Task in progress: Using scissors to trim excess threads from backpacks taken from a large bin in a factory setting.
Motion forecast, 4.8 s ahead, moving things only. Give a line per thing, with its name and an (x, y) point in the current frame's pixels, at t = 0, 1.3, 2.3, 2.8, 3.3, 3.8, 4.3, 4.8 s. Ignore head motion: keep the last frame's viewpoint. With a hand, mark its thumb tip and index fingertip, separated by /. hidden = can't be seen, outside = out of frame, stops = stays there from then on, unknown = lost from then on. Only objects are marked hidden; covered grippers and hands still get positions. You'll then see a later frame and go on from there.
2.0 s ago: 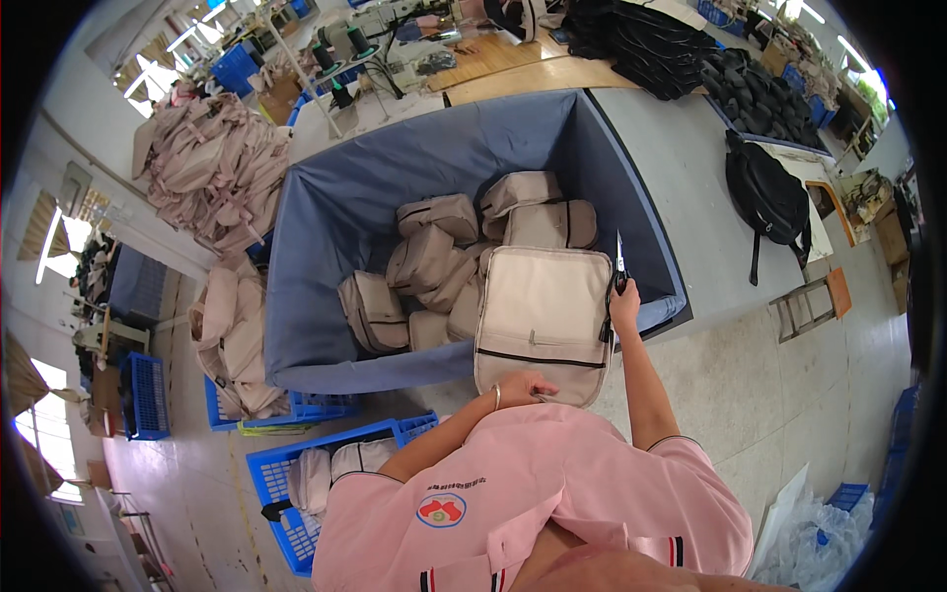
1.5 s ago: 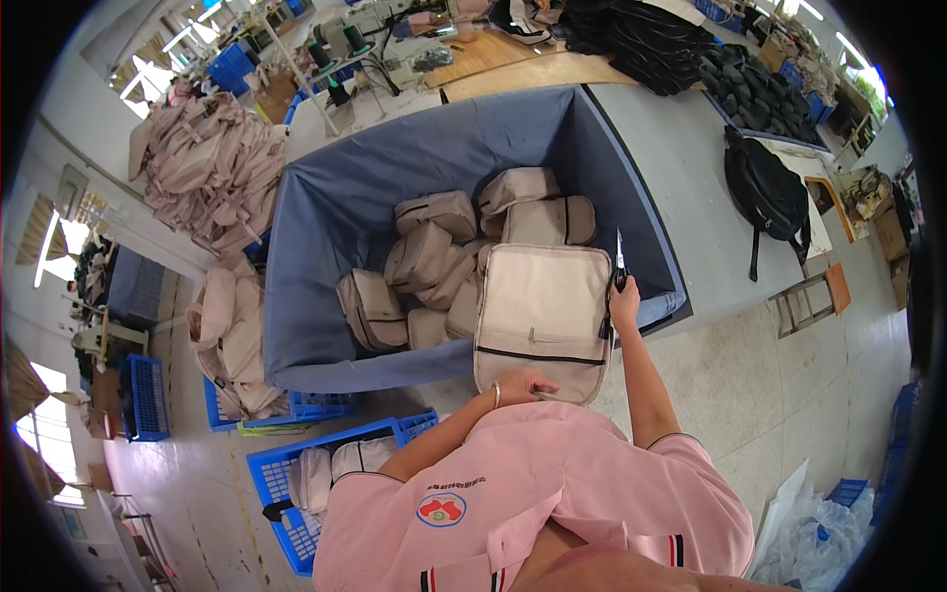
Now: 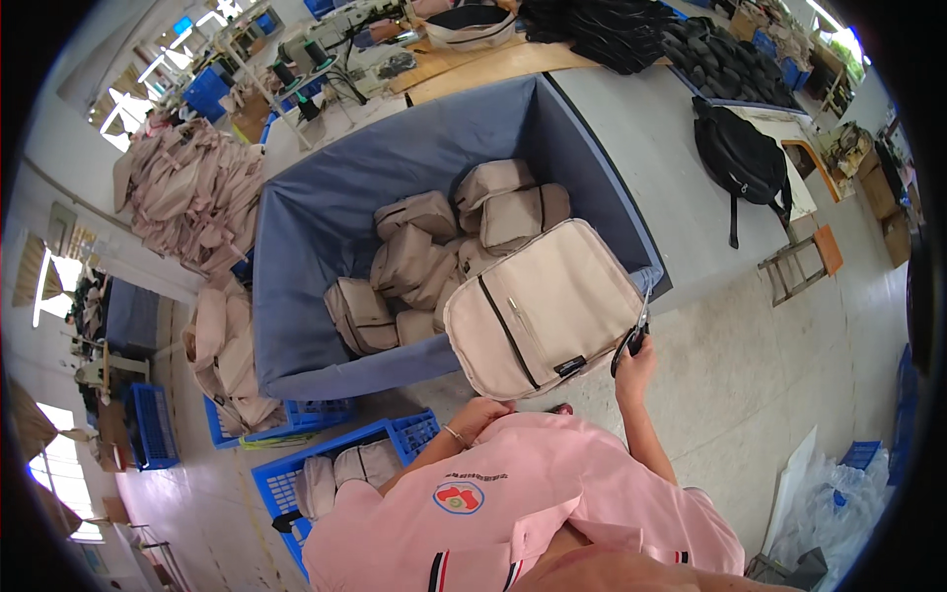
black-handled scissors: (638, 332) (577, 258) (594, 285) (586, 272) (602, 275) (609, 345) (590, 342) (588, 338)
beige backpack with black zipper: (542, 311) (496, 317) (506, 306) (507, 302) (508, 299) (514, 310) stops
left hand: (503, 400)/(508, 400) (456, 370)/(449, 384) (461, 326)/(460, 325) (468, 311)/(442, 313) (472, 319)/(455, 317) stops
right hand: (624, 342)/(631, 342) (567, 276)/(575, 275) (574, 292)/(582, 290) (582, 285)/(591, 286) (581, 284)/(584, 282) (591, 351)/(612, 355) (577, 346)/(600, 352) (575, 344)/(597, 357)

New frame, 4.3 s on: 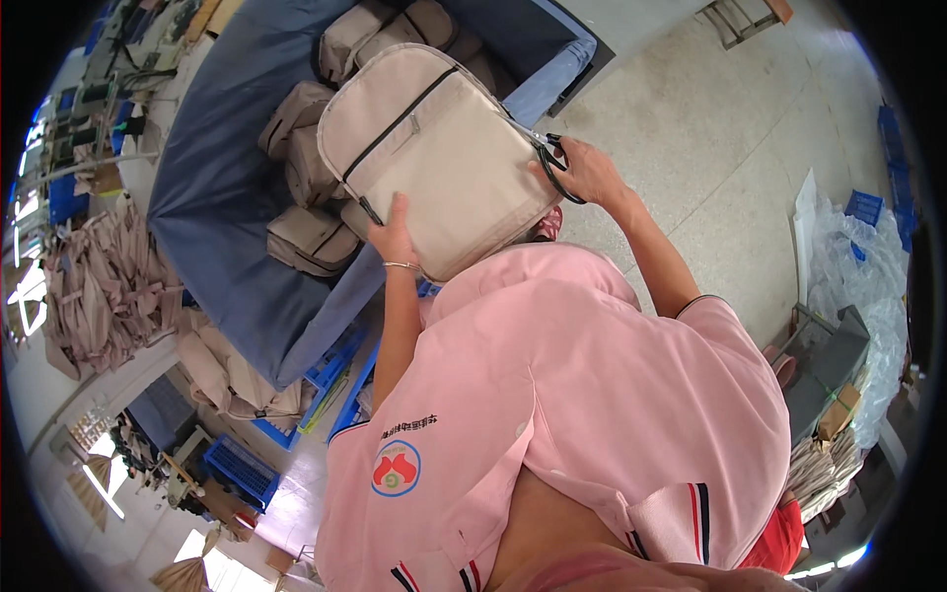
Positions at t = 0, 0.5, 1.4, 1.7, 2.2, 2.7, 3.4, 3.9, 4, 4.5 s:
black-handled scissors: (546, 154) (541, 150) (524, 133) (524, 131) (510, 118) (507, 112) (505, 107) (547, 102) (577, 123) (574, 151)
right hand: (534, 166)/(564, 159) (530, 164)/(563, 165) (514, 148)/(550, 147) (513, 146)/(549, 149) (498, 132)/(536, 135) (493, 127)/(533, 121) (490, 120)/(530, 119) (535, 112)/(554, 131) (559, 130)/(574, 151) (552, 176)/(562, 162)

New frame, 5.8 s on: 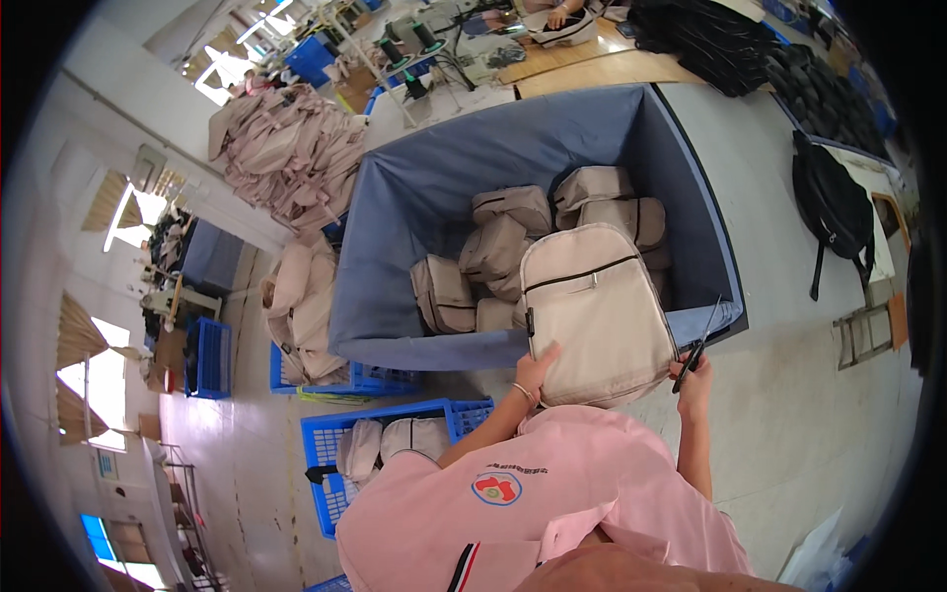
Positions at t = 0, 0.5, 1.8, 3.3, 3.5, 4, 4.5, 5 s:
black-handled scissors: (695, 351) (697, 350) (702, 363) (688, 393) (706, 371) (706, 393) (700, 386) (698, 389)
beige backpack with black zipper: (595, 315) (595, 313) (597, 317) (597, 324) (603, 330) (618, 333) stops
left hand: (559, 348)/(552, 347) (560, 348)/(553, 347) (559, 355)/(548, 356) (560, 350)/(556, 345) (573, 359)/(574, 358) (604, 384)/(608, 395) stops
right hand: (672, 365)/(684, 358) (676, 363)/(684, 357) (680, 369)/(688, 371) (673, 388)/(681, 409) (689, 366)/(687, 383) (697, 387)/(697, 402) (684, 381)/(693, 405) (684, 387)/(690, 410)

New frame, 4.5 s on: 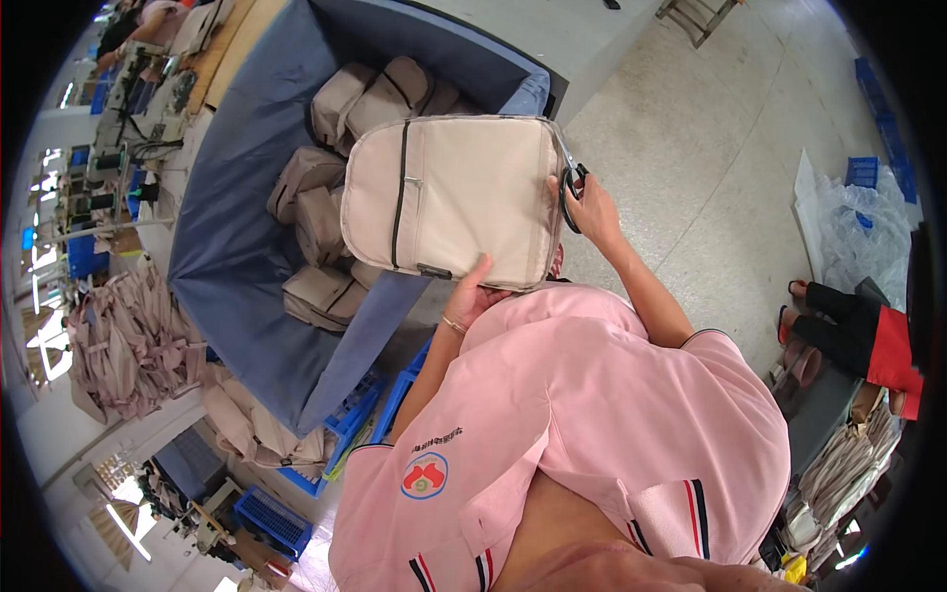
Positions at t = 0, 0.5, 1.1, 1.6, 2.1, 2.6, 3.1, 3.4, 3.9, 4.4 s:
black-handled scissors: (571, 172) (572, 176) (593, 169) (589, 167) (583, 166) (559, 125) (545, 138) (575, 168) (560, 179) (586, 160)
beige backpack with black zipper: (453, 200) (450, 202) (454, 203) (451, 205) (449, 207) (444, 205) (430, 211) stops
left hand: (485, 255)/(500, 259) (487, 256)/(500, 260) (484, 261)/(494, 260) (479, 263)/(486, 259) (477, 266)/(481, 262) (475, 271)/(476, 265) (457, 283)/(440, 282) stops
right hand: (551, 183)/(582, 191) (556, 188)/(583, 198) (583, 188)/(613, 191) (580, 185)/(607, 183) (575, 184)/(599, 183) (549, 147)/(550, 138) (539, 161)/(551, 149) (561, 189)/(582, 187) (551, 202)/(576, 183) (568, 171)/(585, 182)

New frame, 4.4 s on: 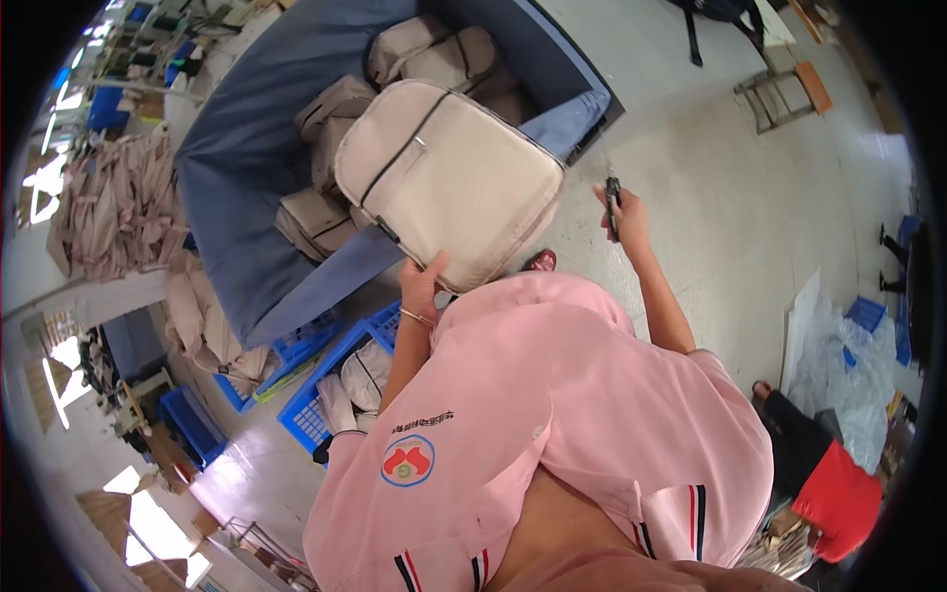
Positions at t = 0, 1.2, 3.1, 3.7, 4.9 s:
black-handled scissors: (613, 188) (569, 163) (464, 163) (511, 135) (523, 128)
beige backpack with black zipper: (450, 184) (446, 173) (305, 396) (354, 363) (354, 363)
left hand: (443, 254)/(431, 241) (436, 224)/(435, 221) (336, 421)/(324, 418) (358, 376)/(355, 377) (448, 95)/(452, 102)
right hand: (592, 191)/(604, 208) (553, 160)/(561, 174) (449, 175)/(458, 175) (500, 149)/(510, 154) (516, 139)/(528, 130)

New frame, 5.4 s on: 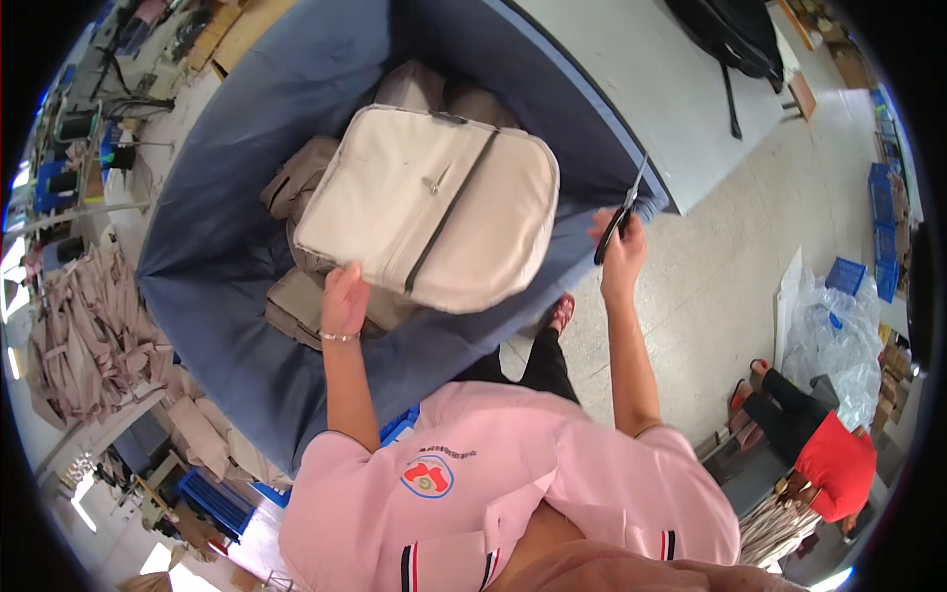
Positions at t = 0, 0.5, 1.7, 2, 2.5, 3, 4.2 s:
black-handled scissors: (624, 212) (642, 287) (612, 301) (611, 302) (605, 288) (624, 294) (609, 172)
beige backpack with black zipper: (428, 207) (557, 335) (544, 315) (541, 314) (540, 314) (549, 326) (552, 334)
left hand: (355, 263)/(358, 259) (446, 316)/(446, 323) (448, 325)/(444, 331) (447, 326)/(443, 328) (448, 326)/(443, 331) (441, 335)/(446, 330) (454, 341)/(455, 335)
right hand: (605, 215)/(609, 221) (614, 303)/(623, 295) (599, 321)/(620, 318) (599, 320)/(617, 320) (595, 306)/(615, 307) (608, 299)/(619, 302) (592, 194)/(611, 189)

